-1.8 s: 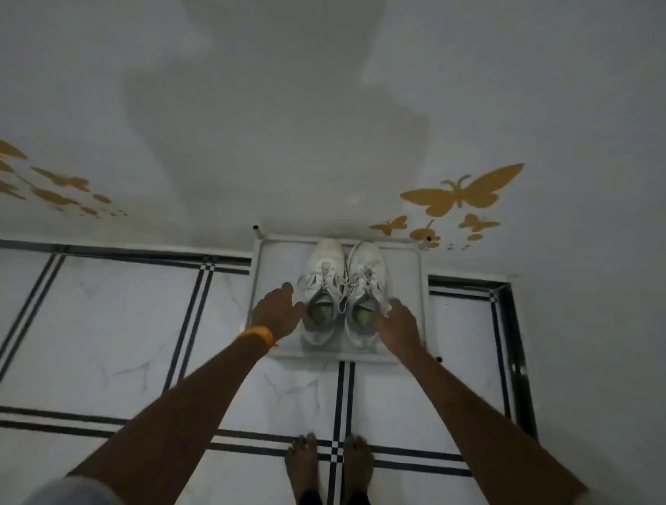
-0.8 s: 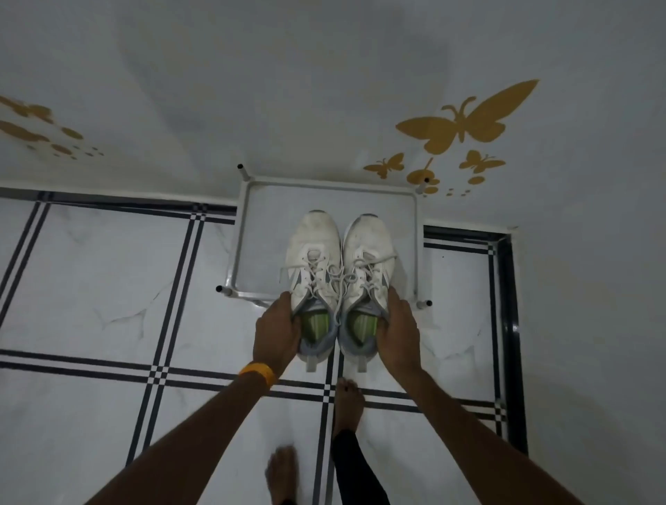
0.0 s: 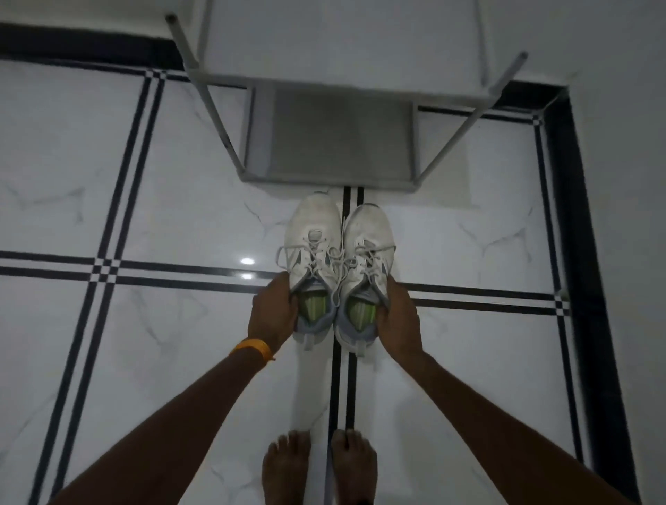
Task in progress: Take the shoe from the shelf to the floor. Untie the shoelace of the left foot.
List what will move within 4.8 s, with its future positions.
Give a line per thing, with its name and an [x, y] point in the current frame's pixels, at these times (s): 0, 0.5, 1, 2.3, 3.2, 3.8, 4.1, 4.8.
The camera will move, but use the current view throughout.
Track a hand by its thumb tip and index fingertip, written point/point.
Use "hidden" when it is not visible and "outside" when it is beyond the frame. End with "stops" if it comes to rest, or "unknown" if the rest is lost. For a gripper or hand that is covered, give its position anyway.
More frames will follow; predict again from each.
white left-foot sneaker with laces: [313, 269] [318, 291] [317, 300] [318, 303] [316, 334] [317, 324] [318, 327] [318, 315]
white right-foot sneaker with laces: [364, 277] [357, 298] [357, 332] stops
left hand: [294, 289]/[294, 286] [309, 297]/[302, 301] [304, 291]/[303, 293] [306, 293]/[310, 291] [348, 286]/[329, 289] [331, 241]/[323, 253] [323, 255]/[322, 250] [332, 253]/[326, 255]
right hand: [384, 309]/[387, 278] [367, 307]/[371, 290] [332, 294]/[333, 295] [331, 296]/[327, 298] [351, 234]/[358, 255] [338, 263]/[336, 250] [332, 245]/[334, 250] [348, 239]/[345, 232]

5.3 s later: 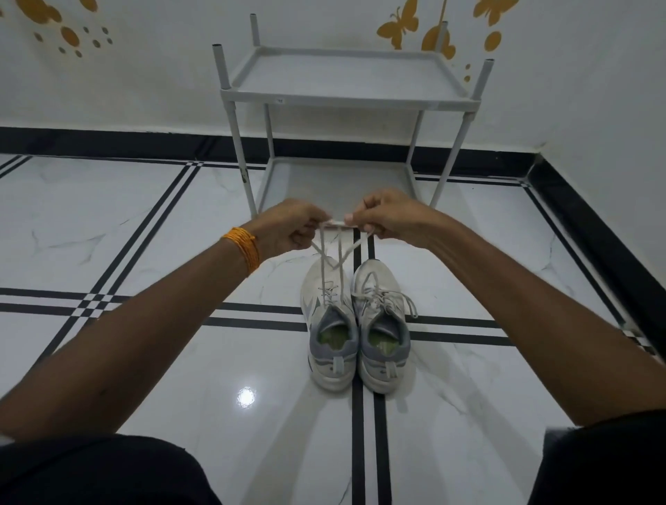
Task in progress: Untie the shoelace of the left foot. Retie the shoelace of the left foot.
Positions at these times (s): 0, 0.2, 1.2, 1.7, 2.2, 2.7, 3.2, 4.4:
left hand: [326, 217]/[326, 222] [238, 248]/[240, 250] [318, 298]/[317, 300] [309, 312]/[313, 315] [315, 313]/[311, 314] [316, 307]/[306, 320] [335, 290]/[339, 287] [333, 292]/[327, 291]
right hand: [347, 224]/[357, 228] [430, 264]/[440, 255] [349, 295]/[345, 297] [352, 309]/[353, 313] [331, 292]/[328, 292] [335, 301]/[338, 287] [339, 311]/[332, 291] [340, 310]/[343, 294]

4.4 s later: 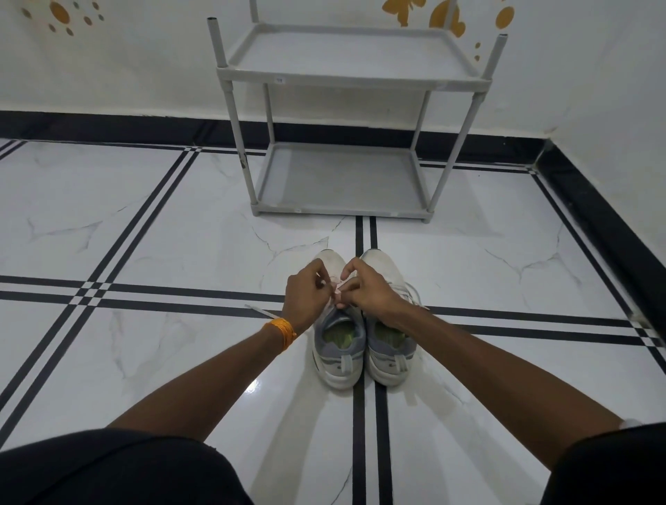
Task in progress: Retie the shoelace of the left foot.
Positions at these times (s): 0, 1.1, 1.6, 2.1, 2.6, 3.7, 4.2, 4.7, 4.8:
left hand: [335, 281]/[328, 280] [332, 293]/[335, 298] [316, 294]/[313, 293] [293, 301]/[289, 304] [286, 306]/[287, 303] [328, 293]/[328, 293] [319, 288]/[313, 307] [318, 283]/[308, 308] [335, 297]/[314, 308]
right hand: [341, 299]/[344, 283] [335, 288]/[338, 288] [374, 292]/[382, 295] [388, 287]/[388, 282] [392, 293]/[390, 292] [352, 294]/[355, 302] [342, 297]/[341, 302] [341, 299]/[344, 305] [339, 316]/[345, 308]

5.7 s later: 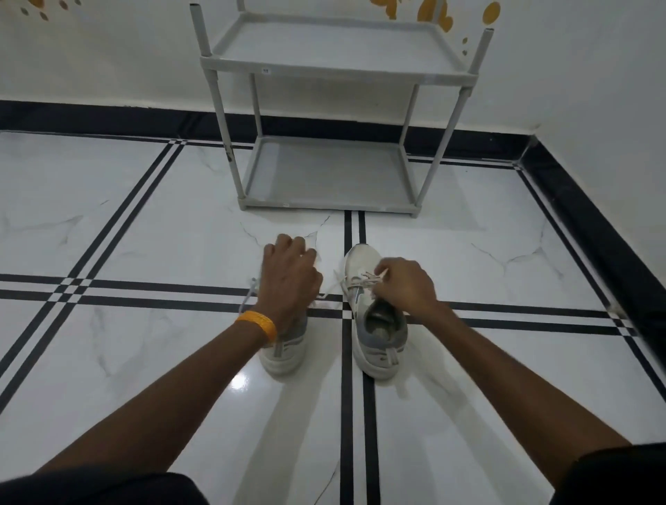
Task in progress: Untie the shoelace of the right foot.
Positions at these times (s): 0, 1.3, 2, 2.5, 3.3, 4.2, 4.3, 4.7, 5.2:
white left-foot sneaker with laces: [284, 318] [299, 299] stops
white right-foot sneaker with laces: [374, 310] [366, 316] [366, 316] [365, 317] [359, 317] [364, 317] stops
left hand: [314, 270]/[308, 263] [359, 296]/[364, 287] [357, 297]/[353, 298] [357, 296]/[355, 297] [356, 299]/[359, 299] [409, 265]/[388, 263] [401, 241]/[382, 240] [399, 221]/[389, 232] [395, 216]/[384, 201]
right hand: [374, 287]/[376, 276] [382, 294]/[384, 301] [390, 296]/[384, 285] [383, 303]/[382, 307] [368, 305]/[374, 305] [382, 193]/[392, 215] [374, 173]/[389, 197] [400, 218]/[396, 223] [401, 163]/[404, 174]

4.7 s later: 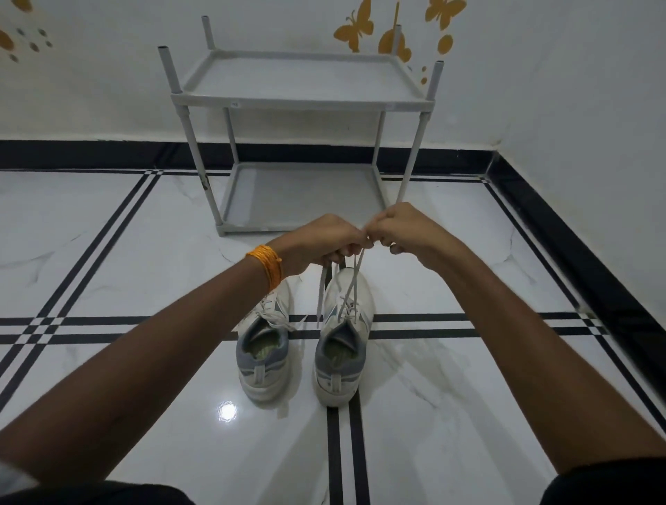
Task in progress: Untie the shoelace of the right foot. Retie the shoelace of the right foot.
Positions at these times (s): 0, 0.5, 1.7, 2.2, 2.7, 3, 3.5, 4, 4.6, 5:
left hand: [369, 240]/[360, 251] [364, 236]/[353, 222] [348, 217]/[343, 228] [306, 250]/[312, 242] [289, 291]/[287, 277] [337, 317]/[335, 316] [322, 316]/[316, 321] [327, 327]/[321, 329] stops
right hand: [370, 237]/[367, 242] [365, 187]/[368, 196] [344, 241]/[357, 242] [405, 231]/[423, 245] [350, 325]/[376, 330] [361, 317]/[377, 326] [380, 313]/[389, 312] [383, 307]/[384, 312] [361, 335]/[368, 329] [361, 283]/[356, 300]

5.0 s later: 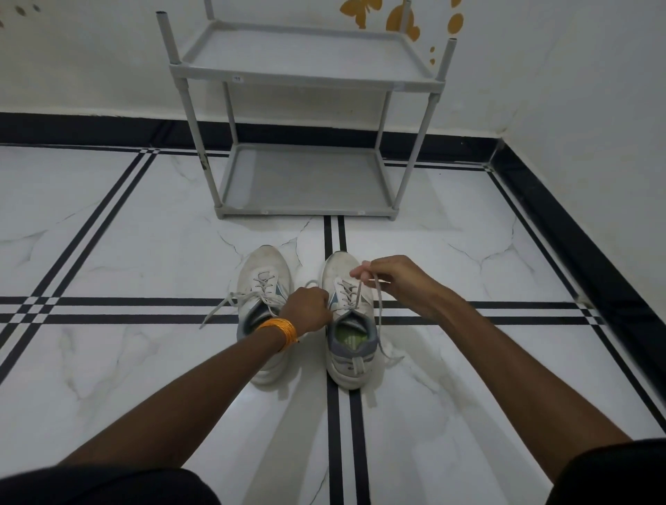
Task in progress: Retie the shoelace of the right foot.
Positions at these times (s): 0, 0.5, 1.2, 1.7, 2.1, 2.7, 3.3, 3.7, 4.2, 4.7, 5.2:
left hand: [329, 315]/[321, 314] [327, 313]/[321, 314] [342, 267]/[348, 279] [353, 288]/[357, 283] [358, 295]/[344, 289] [359, 294]/[347, 295] [352, 297]/[350, 294] [351, 305]/[349, 300] [346, 303]/[349, 306] [348, 295]/[353, 298] [322, 298]/[325, 299]
right hand: [365, 269]/[359, 286] [353, 301]/[344, 284] [354, 302]/[348, 276] [355, 303]/[346, 287] [353, 308]/[344, 294] [351, 309]/[362, 283] [351, 305]/[360, 288] [360, 302]/[368, 288] [357, 298]/[356, 296] [357, 295]/[367, 296] [393, 312]/[399, 317]

